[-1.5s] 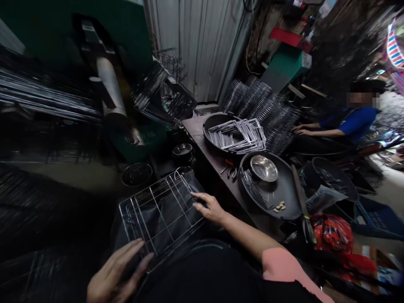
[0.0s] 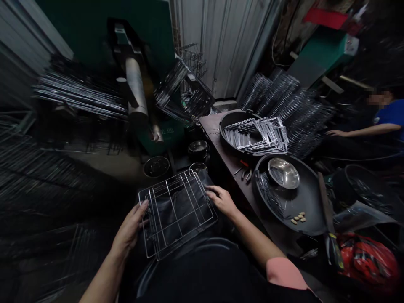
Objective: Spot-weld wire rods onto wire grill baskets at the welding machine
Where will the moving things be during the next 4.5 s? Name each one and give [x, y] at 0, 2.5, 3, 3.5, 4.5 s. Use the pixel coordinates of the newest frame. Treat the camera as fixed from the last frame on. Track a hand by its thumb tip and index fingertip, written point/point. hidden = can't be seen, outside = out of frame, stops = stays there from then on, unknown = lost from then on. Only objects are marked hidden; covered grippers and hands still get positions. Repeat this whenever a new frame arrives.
wire grill basket: [177, 212] hidden hidden [168, 206] [142, 170]
bunch of short metal rods: hidden hidden [282, 171] [218, 190] [220, 183]

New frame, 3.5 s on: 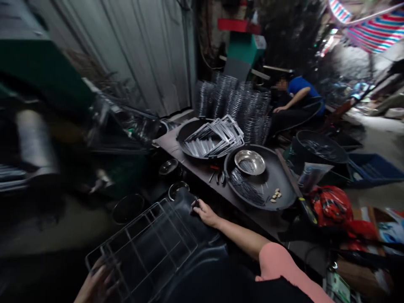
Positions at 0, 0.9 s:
wire grill basket: [144, 251] [75, 239]
left hand: [111, 254]/[111, 250] [64, 251]/outside
right hand: [191, 208]/[192, 206] [189, 200]/[190, 198]

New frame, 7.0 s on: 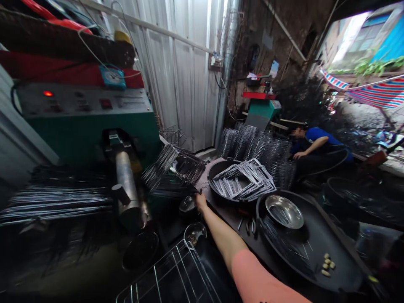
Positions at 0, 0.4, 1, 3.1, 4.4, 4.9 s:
bunch of short metal rods: [199, 193] [209, 185] [247, 215] [208, 277] [212, 242] [216, 250]
rectangular wire frame: [177, 173] [183, 172] [209, 197] outside outside outside
right hand: [192, 188]/[192, 188] [206, 183]/[202, 180] [243, 223]/[233, 214] [210, 286]/[195, 268] [210, 242]/[209, 238] [212, 253]/[210, 250]

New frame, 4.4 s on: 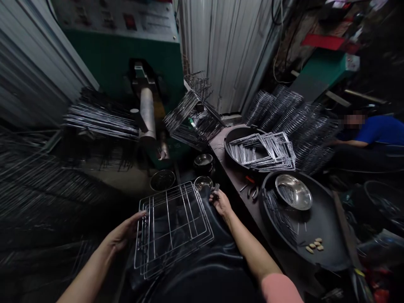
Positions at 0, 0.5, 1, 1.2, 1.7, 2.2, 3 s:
wire grill basket: [173, 227] [177, 234] [144, 218] [128, 213] [131, 196] [140, 194] [142, 192]
bunch of short metal rods: [215, 192] [217, 198] [218, 200] [185, 206] [170, 193] [170, 189] [168, 179]
left hand: [145, 214]/[146, 213] [145, 229]/[137, 210] [139, 241]/[115, 203] [140, 220]/[138, 189] [144, 200]/[151, 175] [144, 195]/[154, 173] [150, 184]/[156, 164]
right hand: [213, 191]/[213, 188] [213, 199]/[212, 196] [211, 202]/[208, 197] [185, 210]/[178, 203] [159, 201]/[155, 195] [170, 196]/[158, 191] [170, 182]/[161, 181]

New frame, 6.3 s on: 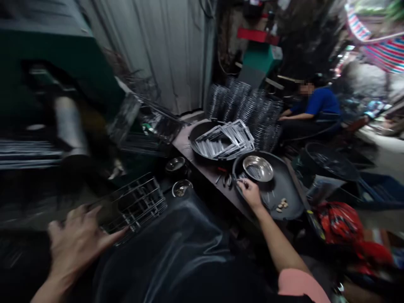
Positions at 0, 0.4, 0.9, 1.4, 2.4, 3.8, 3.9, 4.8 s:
wire grill basket: hidden [126, 204] [131, 203] [125, 202] [122, 197] [115, 188] [113, 186] [113, 203]
bunch of short metal rods: [242, 182] [186, 205] hidden hidden hidden [119, 178] [120, 175] [188, 188]
right hand: [235, 183]/[232, 182] [184, 212]/[178, 210] [139, 213]/[136, 215] [132, 209]/[129, 209] [127, 197]/[121, 198] [122, 175]/[121, 174] [124, 175]/[123, 172] [182, 184]/[185, 185]

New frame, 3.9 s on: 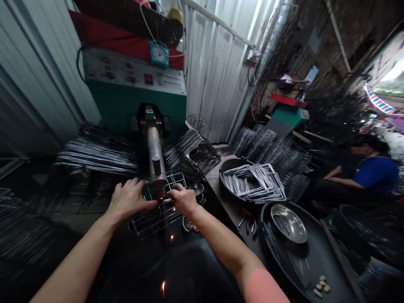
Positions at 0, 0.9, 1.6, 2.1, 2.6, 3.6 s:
wire grill basket: [158, 206] [153, 224] [137, 248] [116, 264] [124, 248] [134, 238]
bunch of short metal rods: [166, 197] [217, 227] [198, 235] [168, 237] [163, 234] [163, 216]
left hand: [154, 198]/[148, 186] [136, 228]/[119, 203] [149, 247]/[150, 213] [140, 249]/[142, 216] [144, 238]/[149, 209] [149, 221]/[151, 198]
right hand: [169, 198]/[168, 194] [212, 221]/[214, 223] [196, 244]/[192, 237] [153, 249]/[147, 245] [157, 242]/[150, 237] [160, 221]/[155, 219]

